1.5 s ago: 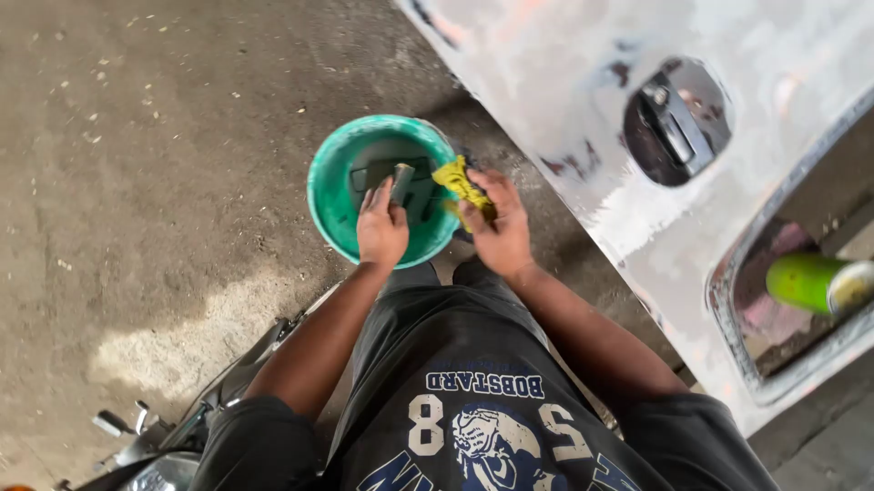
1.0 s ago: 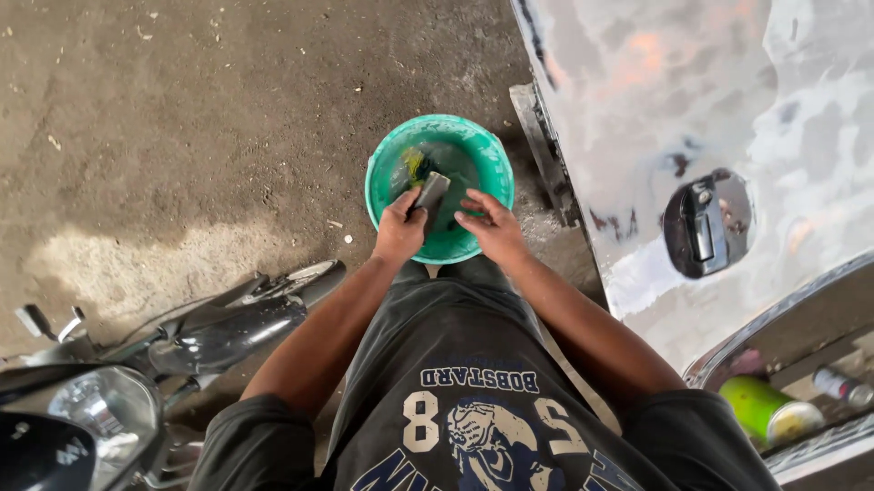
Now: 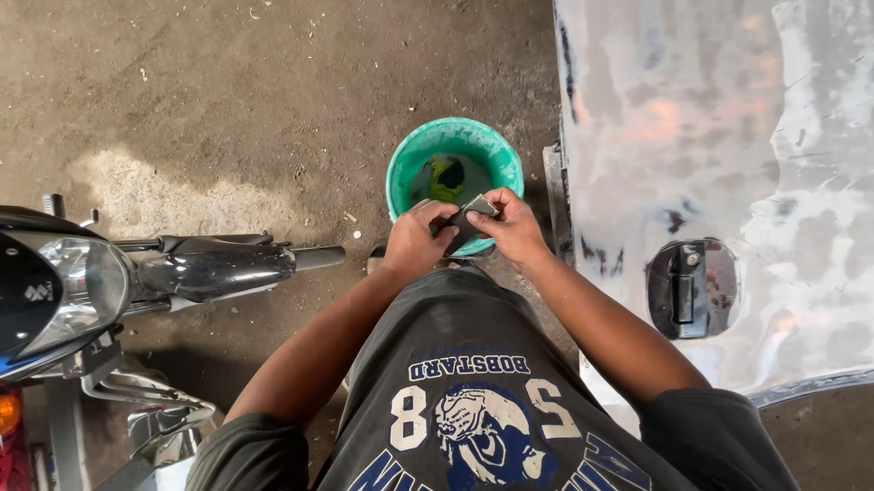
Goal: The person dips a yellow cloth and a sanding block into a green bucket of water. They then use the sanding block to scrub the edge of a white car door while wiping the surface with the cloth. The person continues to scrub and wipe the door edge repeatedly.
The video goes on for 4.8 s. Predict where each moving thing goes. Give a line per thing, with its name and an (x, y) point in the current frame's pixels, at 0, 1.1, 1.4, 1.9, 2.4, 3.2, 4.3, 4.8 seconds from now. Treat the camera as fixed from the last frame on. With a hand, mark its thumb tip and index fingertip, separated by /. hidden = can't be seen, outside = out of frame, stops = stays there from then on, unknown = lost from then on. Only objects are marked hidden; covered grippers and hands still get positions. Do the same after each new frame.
gray sanding block: (468, 221) (439, 210) (440, 204) (446, 201) (447, 197) (445, 194) (423, 202) (444, 190)
left hand: (456, 230)/(454, 211) (430, 213)/(432, 200) (425, 210)/(418, 194) (428, 211)/(428, 195) (432, 205)/(436, 194) (429, 206)/(428, 178) (418, 176)/(419, 168) (437, 187)/(440, 170)
right hand: (472, 215)/(479, 204) (444, 203)/(441, 193) (447, 201)/(446, 194) (451, 198)/(451, 187) (447, 194)/(445, 180) (452, 183)/(450, 175) (424, 195)/(423, 193) (441, 180)/(441, 175)

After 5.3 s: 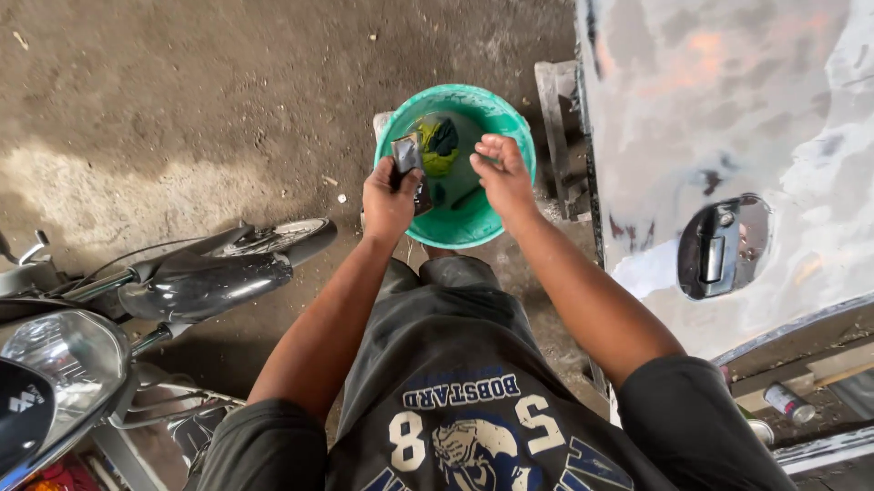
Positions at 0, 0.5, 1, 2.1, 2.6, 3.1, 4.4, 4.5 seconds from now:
yellow and gray cloth: (437, 145) (444, 143) (462, 162) (471, 195) (470, 169) (475, 167) (513, 193) (501, 200)
gray sanding block: (411, 170) (430, 175) (435, 182) (438, 181) (435, 192) (429, 196) (459, 188) (470, 190)
left hand: (416, 172)/(411, 169) (433, 173)/(431, 170) (436, 180)/(436, 172) (441, 183)/(443, 176) (440, 192)/(439, 186) (432, 192)/(428, 184) (478, 188)/(490, 177) (487, 194)/(495, 184)
right hand: (473, 160)/(483, 142) (452, 183)/(444, 173) (462, 173)/(467, 174) (502, 224)/(498, 217) (477, 141)/(484, 144) (465, 211)/(465, 204) (551, 196)/(548, 188) (517, 182)/(509, 179)

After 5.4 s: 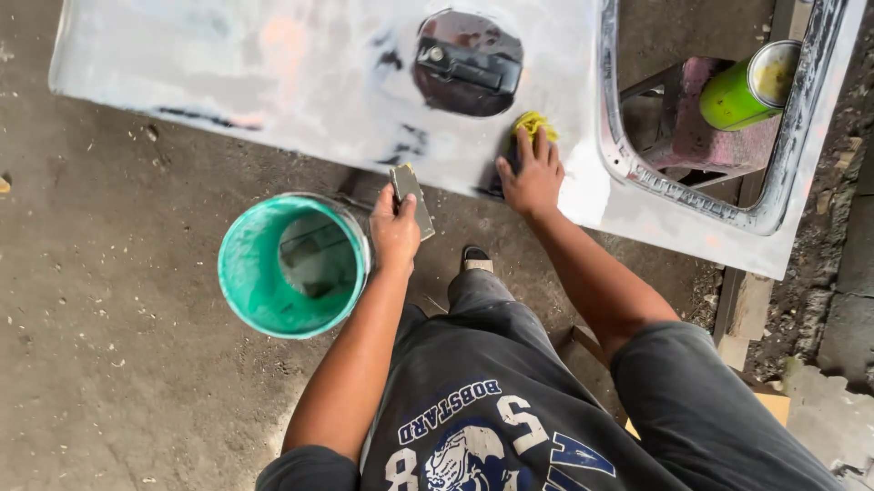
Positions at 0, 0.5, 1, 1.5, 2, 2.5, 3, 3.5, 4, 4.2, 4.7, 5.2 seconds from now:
yellow and gray cloth: (530, 132) (552, 134) (554, 117) (563, 119) (611, 122) (625, 179) (594, 87) (594, 93) (580, 57) (569, 36) (570, 28) (567, 27)
gray sanding block: (411, 200) (464, 176) (494, 160) (510, 125) (543, 177) (550, 154) (579, 149) (610, 144) (629, 95) (627, 94) (620, 102) (629, 49)
left hand: (413, 196)/(411, 185) (464, 175)/(458, 154) (495, 170)/(488, 142) (504, 139)/(509, 109) (525, 190)/(548, 179) (544, 173)/(554, 156) (550, 140)/(546, 115) (603, 114)/(592, 85) (591, 82)/(578, 45) (580, 45)/(559, 9) stops
right hand: (499, 155)/(521, 127) (549, 176)/(547, 147) (539, 153)/(544, 123) (548, 162)/(557, 130) (585, 128)/(612, 114) (599, 203)/(613, 177) (587, 125)/(614, 94) (616, 172)/(611, 144) (624, 104)/(633, 95) (625, 108)/(630, 95) (622, 104)/(631, 93) (627, 55)/(640, 44)

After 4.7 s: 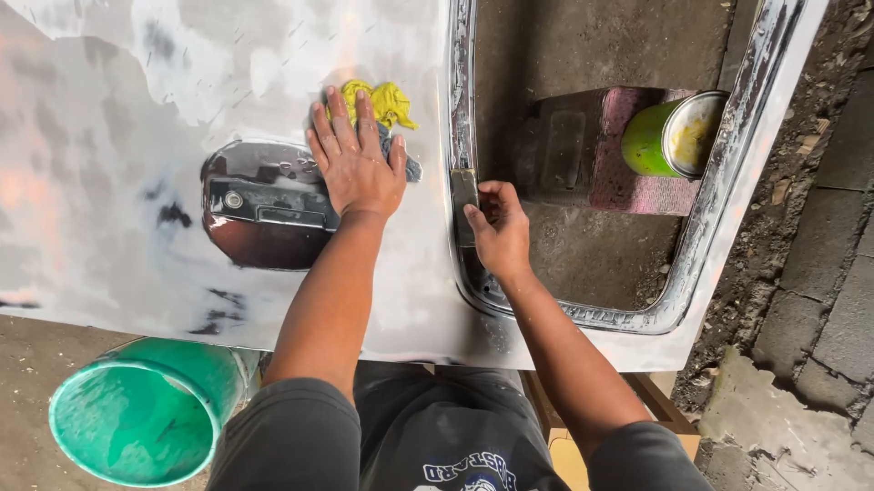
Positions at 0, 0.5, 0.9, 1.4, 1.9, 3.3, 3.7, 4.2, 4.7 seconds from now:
gray sanding block: (466, 205) (465, 142) (465, 185) (448, 140) (441, 118) (444, 114) (443, 81) (442, 128) (453, 189)
left hand: (400, 138)/(359, 92) (405, 143)/(370, 92) (403, 145)/(367, 93) (402, 146)/(367, 95) (403, 145)/(367, 93) (405, 143)/(366, 93) (422, 163)/(394, 98) (419, 148)/(390, 94) (416, 150)/(391, 97)
right hand: (468, 207)/(479, 191) (465, 148)/(478, 136) (464, 191)/(474, 173) (452, 162)/(456, 137) (444, 142)/(451, 115) (444, 136)/(454, 107) (439, 107)/(451, 79) (441, 145)/(452, 117) (450, 208)/(459, 182)

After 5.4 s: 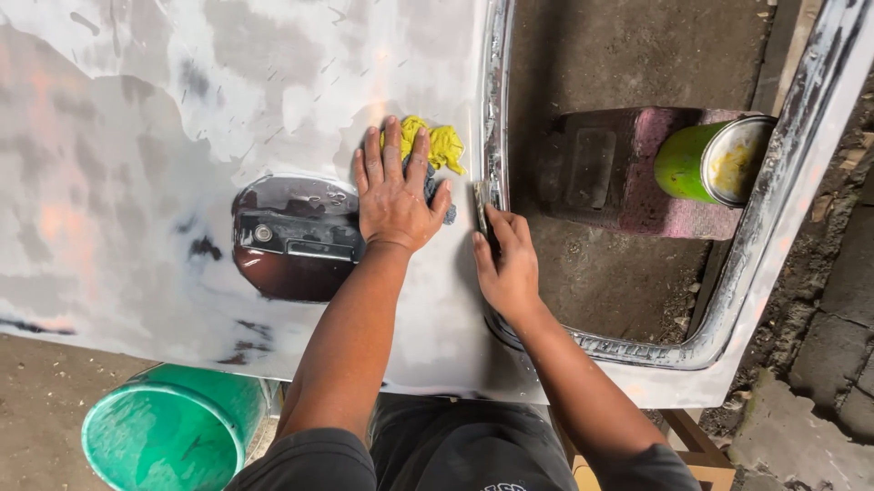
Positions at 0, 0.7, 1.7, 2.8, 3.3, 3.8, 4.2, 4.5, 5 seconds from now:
gray sanding block: (482, 214) (492, 187) (509, 131) (500, 161) (502, 200) (505, 201) (508, 95) (509, 179) (508, 193)
right hand: (478, 228)/(489, 199) (501, 225)/(499, 184) (502, 135)/(510, 127) (498, 164)/(507, 157) (497, 204)/(507, 198) (497, 207)/(509, 200) (505, 111)/(516, 103) (504, 183)/(513, 172) (501, 199)/(513, 187)

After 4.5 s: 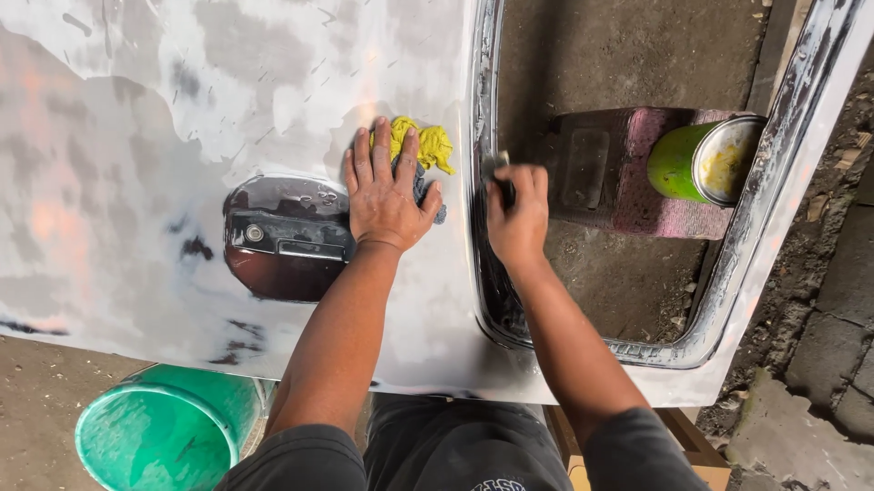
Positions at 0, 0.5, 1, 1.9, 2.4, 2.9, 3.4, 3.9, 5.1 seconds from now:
gray sanding block: (498, 180) (497, 194) (497, 138) (458, 93) (462, 154) (466, 192) (460, 148) (474, 59) (477, 38)
right hand: (494, 184)/(502, 174) (491, 200)/(502, 188) (489, 144)/(501, 134) (453, 115)/(465, 83) (459, 175)/(470, 141) (459, 208)/(471, 178) (458, 173)/(472, 140) (472, 89)/(478, 67) (481, 68)/(482, 35)

